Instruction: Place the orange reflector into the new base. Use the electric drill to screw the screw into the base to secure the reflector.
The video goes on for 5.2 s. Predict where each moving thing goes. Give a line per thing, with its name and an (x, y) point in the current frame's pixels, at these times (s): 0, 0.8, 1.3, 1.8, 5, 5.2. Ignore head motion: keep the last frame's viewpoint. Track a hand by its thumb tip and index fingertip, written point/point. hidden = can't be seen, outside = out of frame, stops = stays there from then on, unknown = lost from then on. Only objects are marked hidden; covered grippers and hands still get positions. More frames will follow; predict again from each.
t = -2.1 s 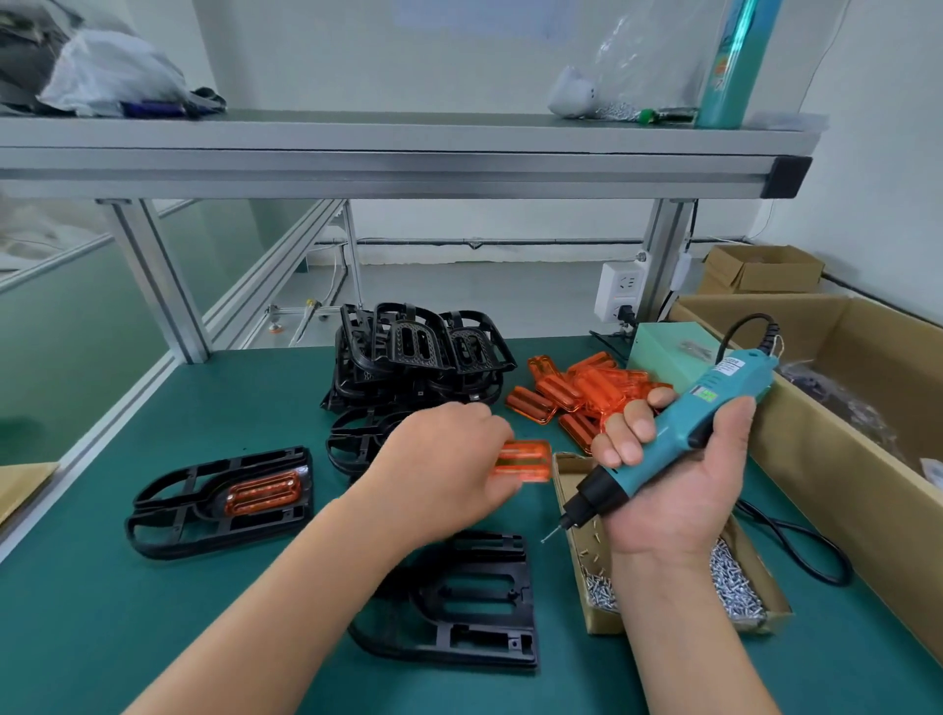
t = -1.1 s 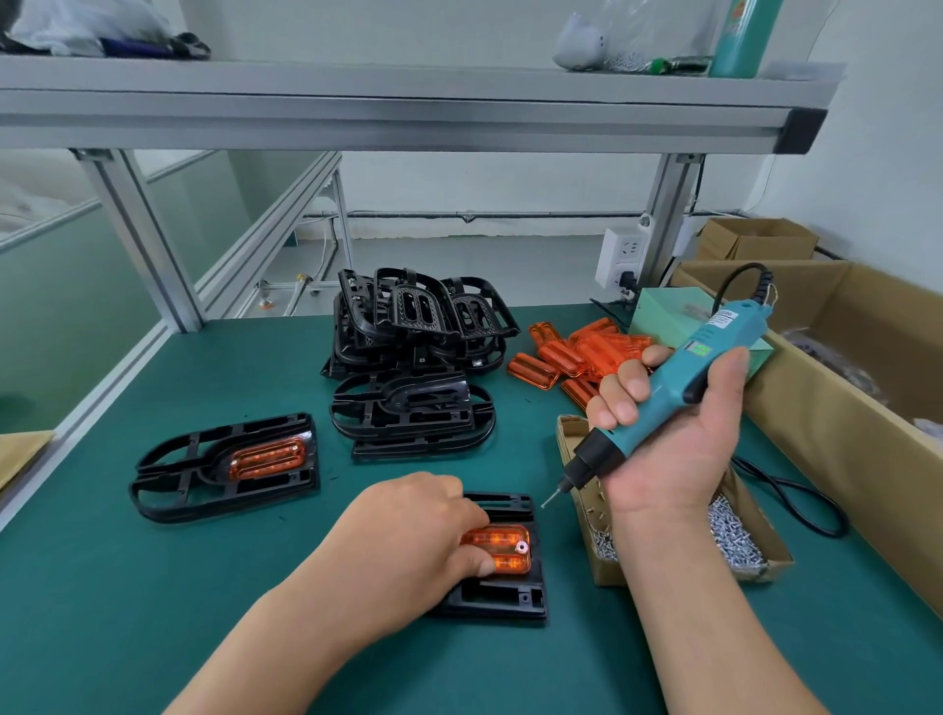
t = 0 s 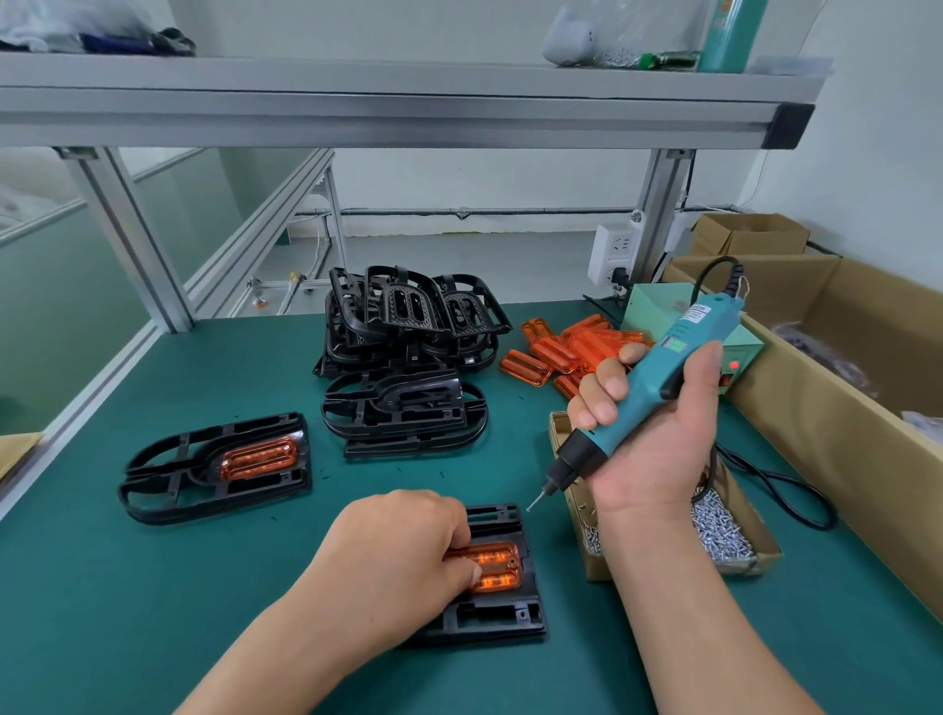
teal electric screwdriver: (654, 382) (645, 385) (644, 382) (645, 382) hidden (638, 400)
small silver screw: hidden hidden (471, 500) hidden (497, 511) (499, 511)
left hand: (487, 552)/(462, 533) (446, 480)/(471, 476) (467, 491)/(496, 488) (487, 515)/(487, 503) (482, 511)/(486, 506) (462, 499)/(471, 493)

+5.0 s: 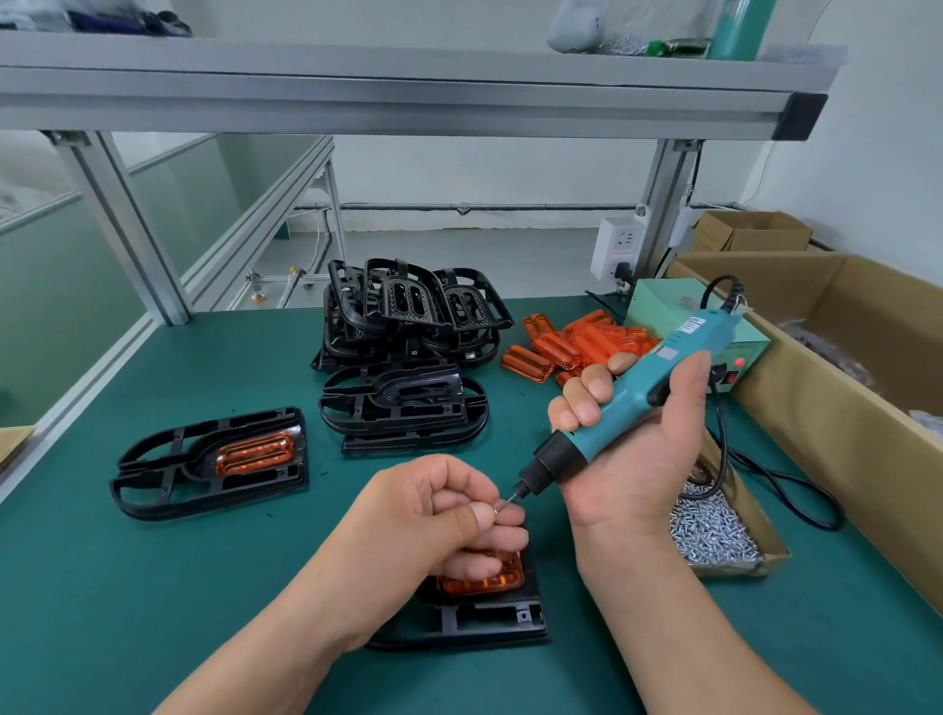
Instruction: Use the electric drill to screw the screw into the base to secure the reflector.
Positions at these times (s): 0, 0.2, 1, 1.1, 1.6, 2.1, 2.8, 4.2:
teal electric screwdriver: hidden (645, 396) (591, 383) (586, 384) (551, 386) (536, 389) (514, 395) (641, 382)
small silver screw: (498, 509) (500, 509) (518, 556) (518, 557) hidden hidden hidden hidden
left hand: (483, 509)/(487, 504) (462, 496)/(472, 490) (490, 529)/(469, 467) (494, 536)/(470, 471) (496, 540)/(468, 493) (496, 540)/(470, 488) (497, 541)/(472, 497) (487, 516)/(502, 510)

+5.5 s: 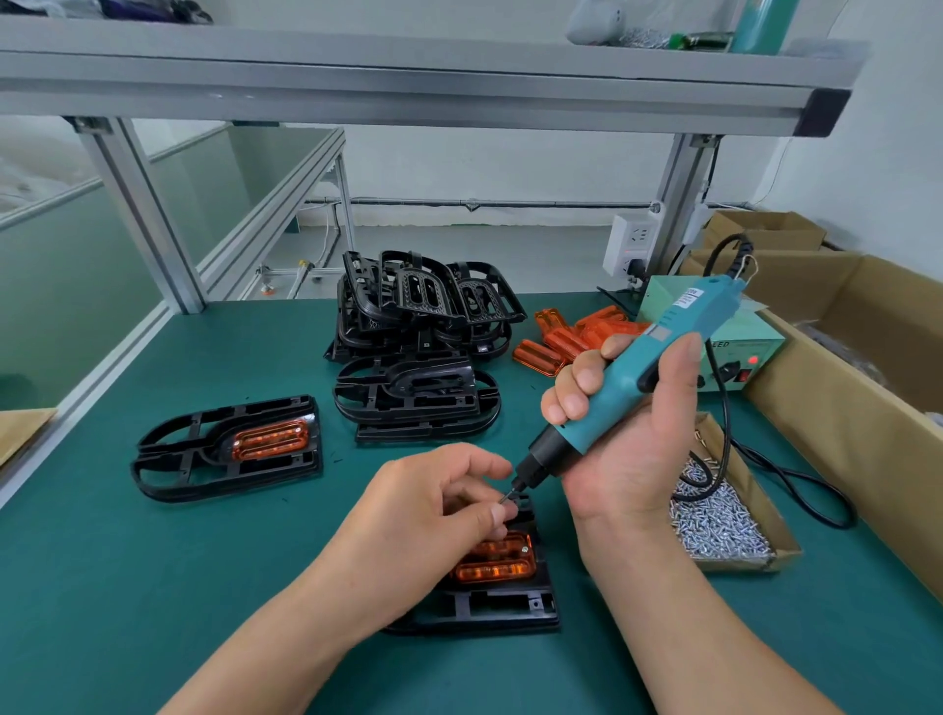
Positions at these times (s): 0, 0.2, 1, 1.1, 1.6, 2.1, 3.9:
teal electric screwdriver: (628, 379) (619, 384) (542, 392) (535, 392) (467, 396) (467, 396) hidden
black plastic base: (461, 574) (461, 574) (454, 570) (454, 570) (451, 573) (452, 573) (220, 431)
orange reflector: (494, 557) (494, 557) (494, 557) (494, 557) (494, 557) (494, 557) (253, 421)
left hand: (501, 505)/(513, 461) (480, 470)/(492, 434) (441, 520)/(445, 488) (441, 521)/(445, 491) (433, 526)/(435, 513) (436, 527)/(428, 510) (251, 465)/(260, 367)
right hand: (679, 335)/(603, 355) (668, 338)/(593, 361) (542, 364)/(496, 387) (532, 369)/(490, 390) (438, 403)/(426, 431) (445, 404)/(420, 415) unknown

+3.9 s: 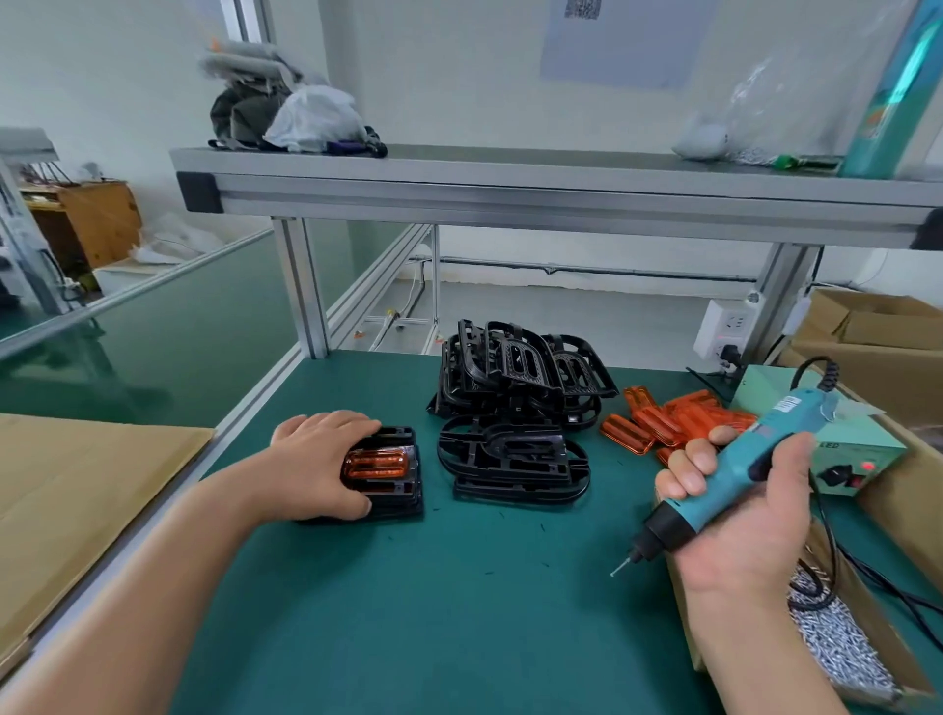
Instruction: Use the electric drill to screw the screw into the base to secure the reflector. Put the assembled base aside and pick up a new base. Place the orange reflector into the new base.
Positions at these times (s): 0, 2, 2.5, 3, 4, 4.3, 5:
teal electric screwdriver: hidden hidden hidden (853, 481) (899, 498) (906, 498) (825, 485)
black plastic base: (354, 469) (330, 416) stops
orange reflector: (376, 463) (355, 420) stops
black plastic base: (513, 456) (530, 536) (562, 612) (536, 643) (540, 658) stops
orange reflector: hidden hidden hidden hidden hidden (682, 446) (569, 537)
left hand: (372, 502)/(383, 416) (463, 513)/(520, 520) (505, 615)/(547, 601) (548, 713)/outside (726, 476)/(713, 442) (703, 451)/(705, 450) (556, 537)/(558, 476)

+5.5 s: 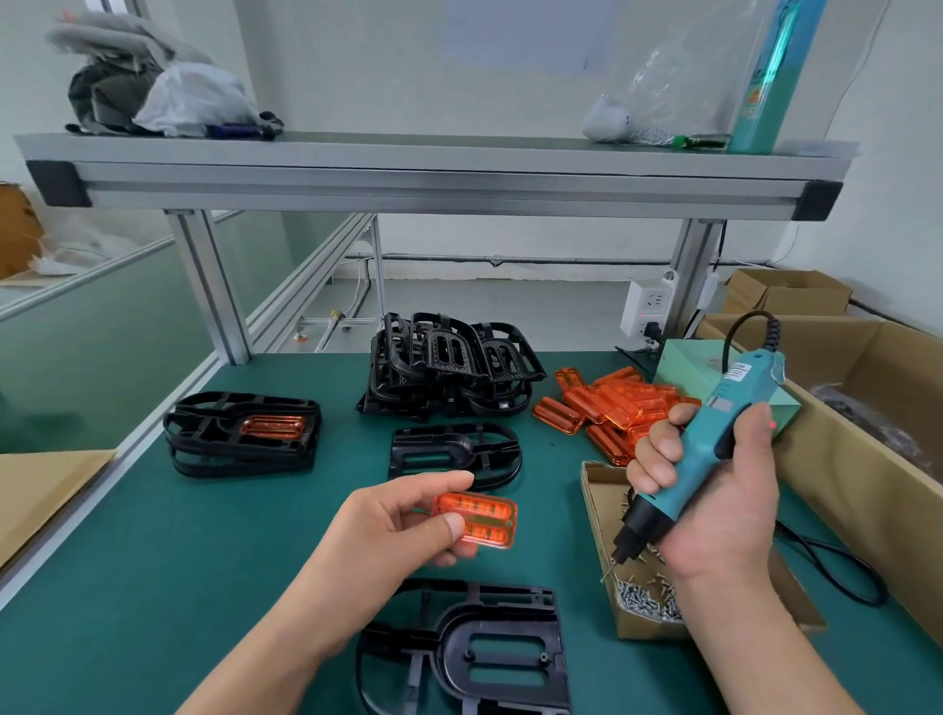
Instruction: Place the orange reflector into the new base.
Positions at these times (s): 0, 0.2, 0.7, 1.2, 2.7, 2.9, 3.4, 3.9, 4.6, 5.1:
teal electric screwdriver: (701, 445) (698, 446) (693, 447) (693, 447) (698, 448) (698, 448) (700, 448) (700, 447) (757, 441) (817, 454)
orange reflector: (476, 520) (479, 512) (501, 557) (519, 597) (532, 642) (530, 639) (528, 640) (526, 646) (538, 647) (552, 661)
left hand: (454, 526)/(471, 479) (470, 546)/(469, 476) (489, 585)/(500, 516) (502, 628)/(515, 573) (530, 662)/(535, 610) (523, 680)/(543, 611) (523, 673)/(531, 614) (522, 679)/(514, 629) (532, 646)/(516, 625) (663, 583)/(654, 583)
right hand: (752, 400)/(674, 419) (747, 402)/(669, 422) (742, 403)/(664, 422) (739, 404)/(662, 422) (740, 404)/(668, 423) (740, 404)/(668, 423) (744, 403)/(668, 422) (746, 405)/(671, 422) (817, 405)/(731, 414) (895, 426)/(803, 424)

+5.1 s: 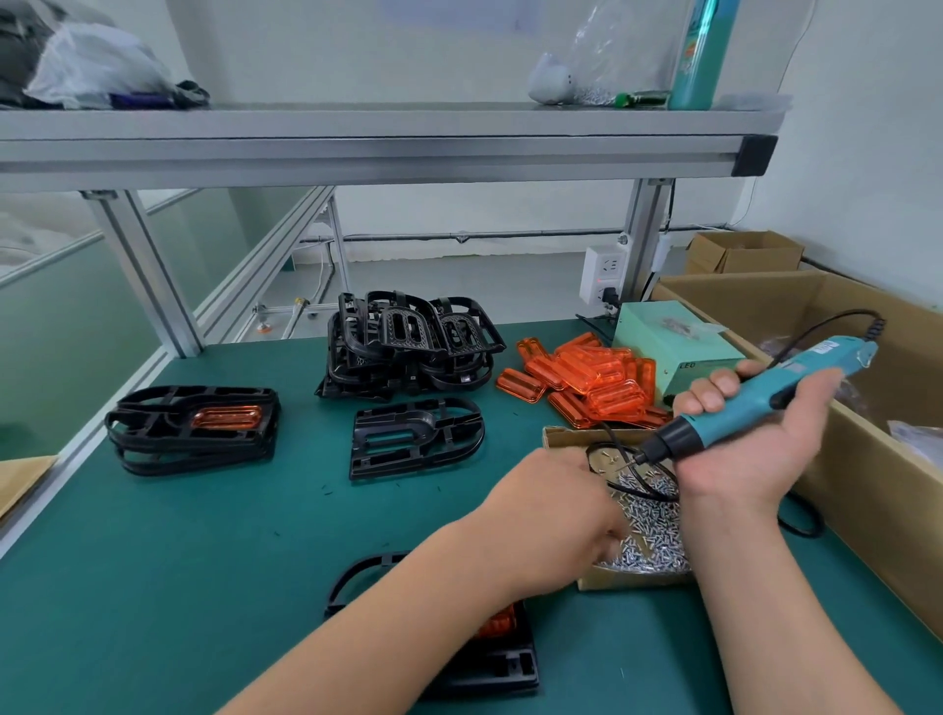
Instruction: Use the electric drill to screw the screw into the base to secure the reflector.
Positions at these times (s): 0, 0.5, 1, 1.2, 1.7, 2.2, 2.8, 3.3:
teal electric screwdriver: (754, 401) (743, 402) (737, 404) (738, 403) (735, 404) (706, 404) (710, 403) (686, 404)
left hand: (618, 534)/(611, 536) (589, 525)/(598, 536) (594, 533)/(599, 543) (596, 528)/(612, 543) (558, 471)/(566, 477) (494, 487)/(507, 473) (539, 510)/(544, 504) (485, 479)/(485, 486)
right hand: (823, 369)/(741, 373) (810, 368)/(731, 376) (803, 368)/(725, 378) (802, 369)/(727, 377) (798, 370)/(722, 376) (767, 364)/(692, 375) (767, 364)/(694, 374) (733, 359)/(667, 376)

